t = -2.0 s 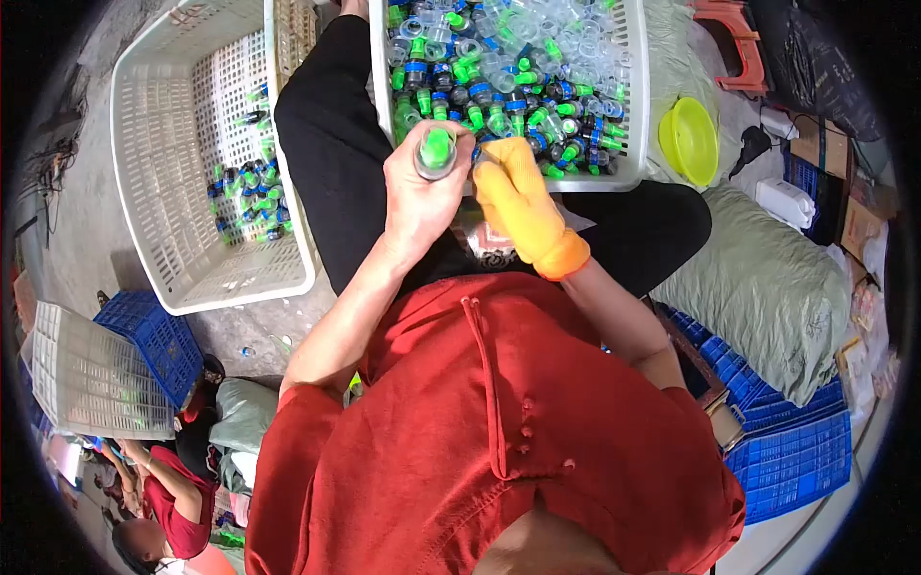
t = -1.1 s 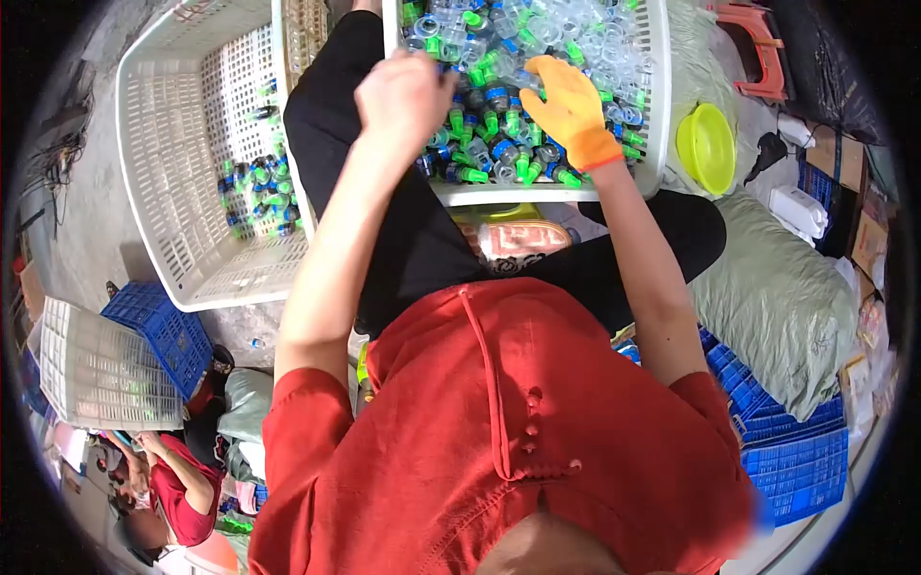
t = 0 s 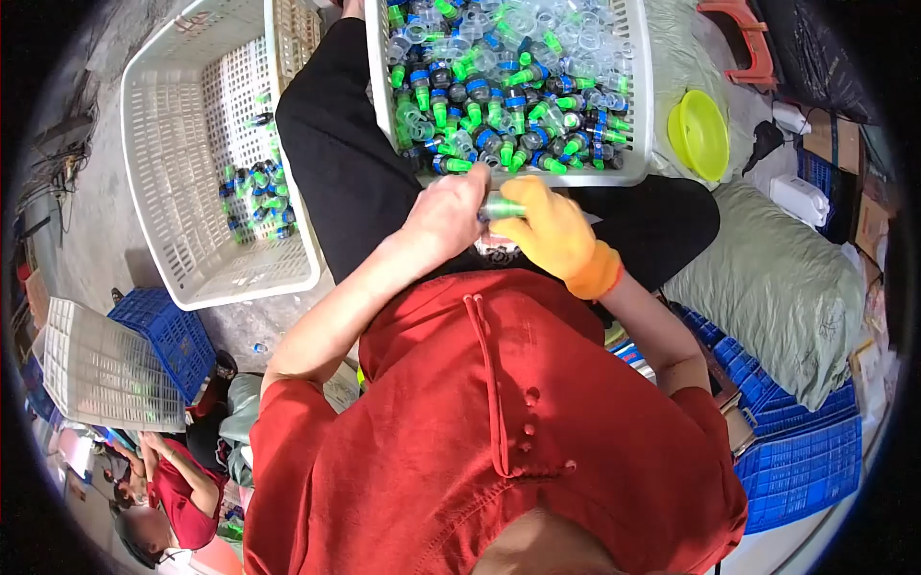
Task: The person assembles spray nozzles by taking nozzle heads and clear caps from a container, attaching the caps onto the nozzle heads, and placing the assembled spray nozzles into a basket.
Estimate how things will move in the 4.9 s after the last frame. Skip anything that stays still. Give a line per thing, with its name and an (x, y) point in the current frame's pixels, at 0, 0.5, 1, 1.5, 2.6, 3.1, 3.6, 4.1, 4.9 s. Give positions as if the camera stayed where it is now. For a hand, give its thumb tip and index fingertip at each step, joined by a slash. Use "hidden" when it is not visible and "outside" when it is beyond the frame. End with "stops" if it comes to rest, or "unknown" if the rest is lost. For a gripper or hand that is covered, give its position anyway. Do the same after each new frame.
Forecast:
green and blue spray nozzle: (494, 208) (486, 179) (487, 97) (447, 101) (234, 168) hidden hidden hidden hidden
clear plastic cap: (505, 208) (499, 146) (493, 99) (447, 90) hidden hidden hidden hidden hidden
green and blue spray nozzle: hidden hidden hidden hidden hidden hidden (490, 97) (543, 119) (531, 186)
clear plastic cap: hidden hidden hidden hidden hidden (585, 119) (567, 127) (566, 132) (541, 188)
left hand: (500, 224)/(490, 190) (473, 173)/(475, 159) (465, 87)/(488, 68) (489, 112)/(492, 110) (243, 155)/(227, 160) (525, 98)/(505, 65) (503, 101)/(496, 91) (534, 107)/(526, 108) (520, 182)/(526, 158)
right hand: (498, 225)/(509, 193) (494, 184)/(502, 185) (511, 130)/(514, 109) (500, 150)/(502, 115) (540, 64)/(554, 45) (576, 129)/(589, 107) (555, 148)/(572, 123) (556, 151)/(574, 125) (534, 203)/(543, 171)

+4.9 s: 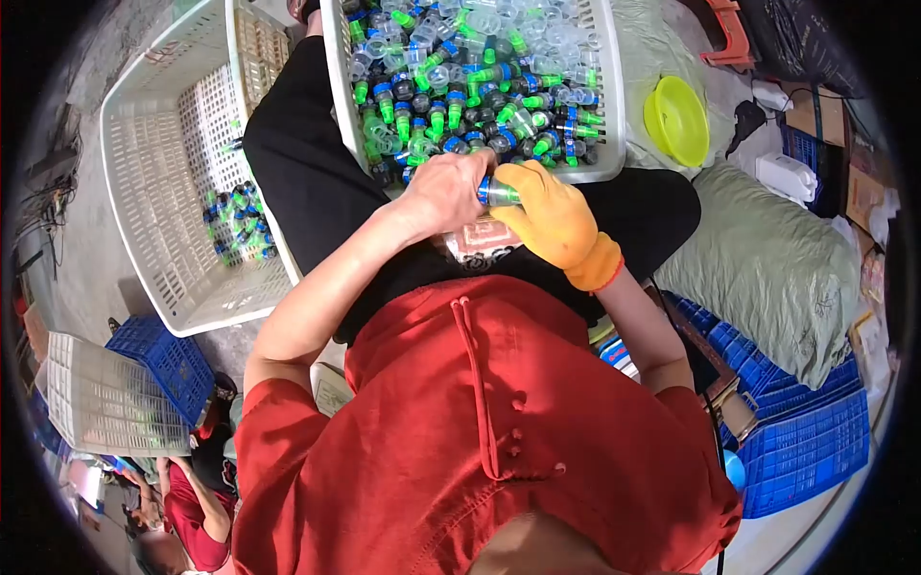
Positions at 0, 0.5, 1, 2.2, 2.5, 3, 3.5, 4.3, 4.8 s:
green and blue spray nozzle: (495, 193) (478, 129) (460, 68) (210, 223) hidden hidden hidden hidden hidden
clear plastic cap: (505, 194) (483, 124) (459, 59) (212, 215) hidden hidden hidden hidden hidden
green and blue spray nozzle: hidden hidden hidden hidden hidden (551, 108) (526, 195) (464, 128) (427, 93)
clear plastic cap: hidden hidden hidden hidden (588, 86) (570, 106) (536, 196) (468, 121) (427, 83)
left hand: (485, 190)/(489, 164) (508, 71)/(519, 60) (501, 85)/(503, 87) (220, 216)/(216, 227) (458, 70)/(450, 62) (545, 123)/(543, 100) (512, 215)/(503, 188) (475, 176)/(475, 164) (460, 106)/(455, 93)
right hand: (498, 210)/(503, 177) (550, 71)/(551, 51) (525, 134)/(536, 99) (574, 102)/(572, 87) (579, 94)/(586, 78) (577, 116)/(575, 98) (531, 217)/(533, 187) (485, 196)/(495, 174) (540, 118)/(541, 101)

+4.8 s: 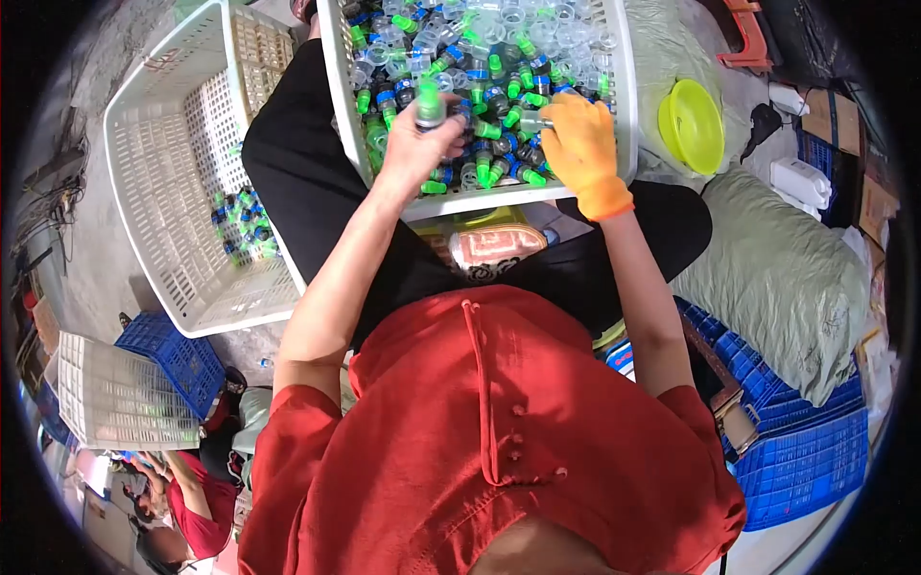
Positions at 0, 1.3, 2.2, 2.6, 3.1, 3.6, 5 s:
green and blue spray nozzle: (429, 106) (184, 235) hidden hidden hidden hidden hidden
clear plastic cap: (429, 96) (177, 233) hidden hidden hidden hidden hidden
green and blue spray nozzle: hidden hidden hidden (554, 158) (516, 224) (501, 132) (426, 151)
clear plastic cap: hidden hidden (607, 130) (572, 168) (527, 228) (508, 133) (423, 140)
left hand: (464, 121)/(458, 106) (204, 207)/(204, 199) (574, 86)/(563, 63) (529, 142)/(532, 137) (501, 216)/(500, 195) (476, 117)/(480, 110) (473, 154)/(479, 157)
right hand: (548, 131)/(550, 113) (521, 133)/(526, 98) (617, 147)/(621, 126) (567, 186)/(581, 150) (509, 244)/(520, 212) (522, 129)/(534, 106) (501, 206)/(502, 168)

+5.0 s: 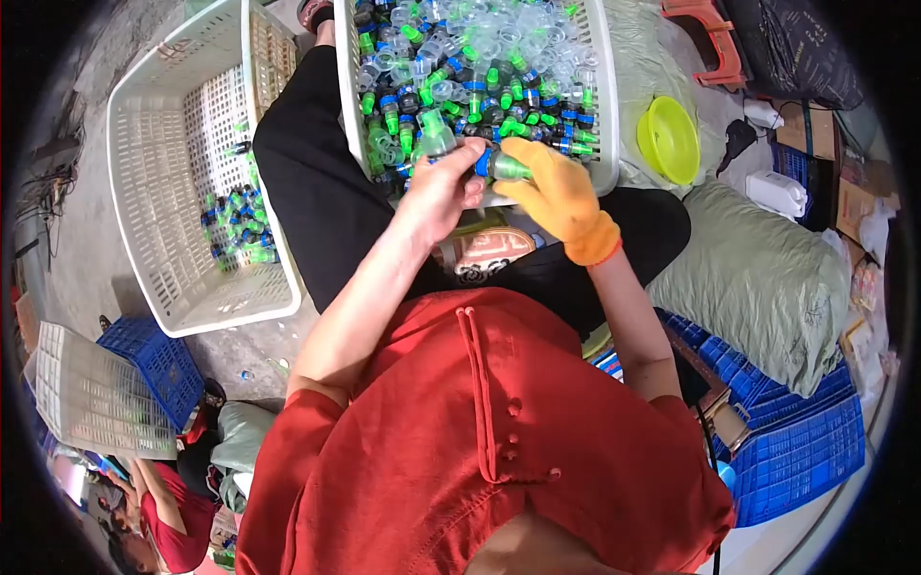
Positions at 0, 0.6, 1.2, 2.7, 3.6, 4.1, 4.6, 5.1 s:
green and blue spray nozzle: (435, 139) (411, 170) (380, 147) hidden hidden hidden hidden hidden
clear plastic cap: (433, 129) (411, 170) (378, 143) hidden hidden hidden hidden hidden
green and blue spray nozzle: (498, 164) (449, 154) (435, 140) hidden hidden hidden hidden hidden
green and blue spray nozzle: hidden hidden hidden (544, 154) (489, 131) (459, 121) (506, 187) (464, 178)
green and blue spray nozzle: hidden hidden hidden hidden hidden (511, 140) (503, 158) (494, 181)
clear plastic cap: hidden hidden hidden hidden hidden (555, 137) (531, 157) (501, 183)
left hand: (478, 144)/(482, 148) (437, 147)/(435, 139) (417, 127)/(415, 124) (529, 138)/(530, 138) (516, 151)/(527, 135) (493, 140)/(494, 134) (523, 189)/(524, 171) (489, 181)/(485, 170)
right hand: (502, 191)/(505, 154) (463, 160)/(456, 168) (431, 154)/(436, 131) (548, 176)/(564, 152) (540, 161)/(543, 152) (565, 151)/(562, 128) (513, 216)/(514, 185) (487, 195)/(497, 181)

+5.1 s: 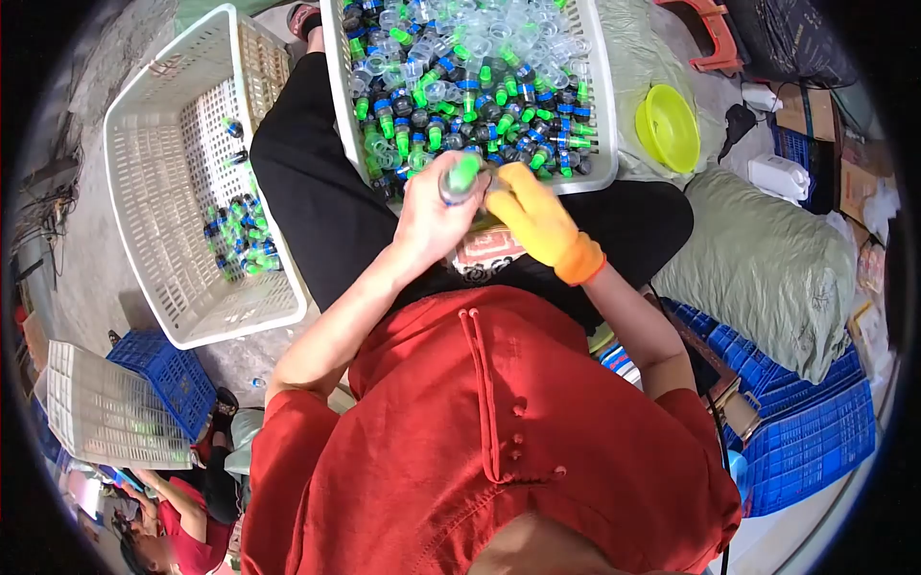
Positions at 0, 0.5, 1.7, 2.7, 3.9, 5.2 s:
green and blue spray nozzle: (459, 180) (184, 241) hidden hidden hidden hidden
green and blue spray nozzle: (489, 181) (223, 215) hidden hidden hidden hidden
green and blue spray nozzle: hidden hidden hidden (474, 222) (507, 166) (483, 186)
left hand: (485, 181)/(480, 171) (205, 222)/(209, 223) (311, 160)/(297, 139) (479, 234)/(478, 201) (492, 158)/(496, 146) (521, 174)/(521, 162)
right hand: (483, 195)/(492, 181) (484, 147)/(481, 125) (428, 170)/(439, 155) (492, 244)/(504, 220) (536, 171)/(538, 146) (528, 200)/(526, 167)

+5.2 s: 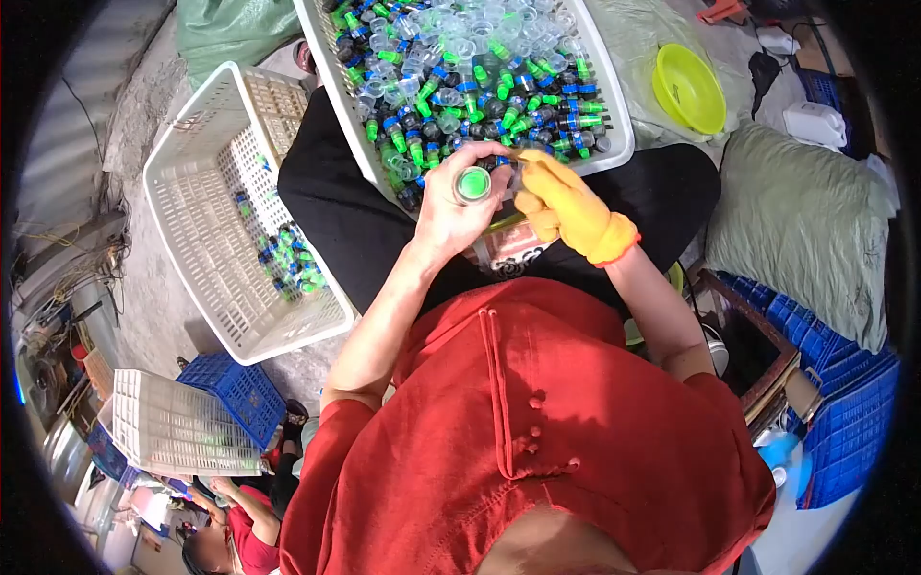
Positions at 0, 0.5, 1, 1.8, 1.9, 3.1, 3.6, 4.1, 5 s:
green and blue spray nozzle: (472, 184) (445, 198) (265, 242) hidden hidden hidden hidden hidden hidden
green and blue spray nozzle: (507, 165) (485, 179) hidden hidden hidden hidden hidden hidden hidden
green and blue spray nozzle: hidden hidden hidden (498, 75) (495, 86) (497, 218) (498, 214) (489, 148) (404, 151)
left hand: (505, 166)/(506, 153) (479, 181)/(476, 165) (270, 237)/(265, 245) (514, 108)/(498, 87) (518, 103)/(502, 84) (510, 235)/(514, 208) (502, 217)/(481, 188) (465, 139)/(468, 131) (439, 150)/(442, 142)
right hand: (521, 189)/(517, 156) (490, 198)/(493, 184) (504, 56)/(511, 36) (498, 77)/(505, 65) (494, 90)/(496, 83) (515, 234)/(510, 208) (502, 228)/(503, 197) (497, 50)/(491, 32) (511, 101)/(505, 75)

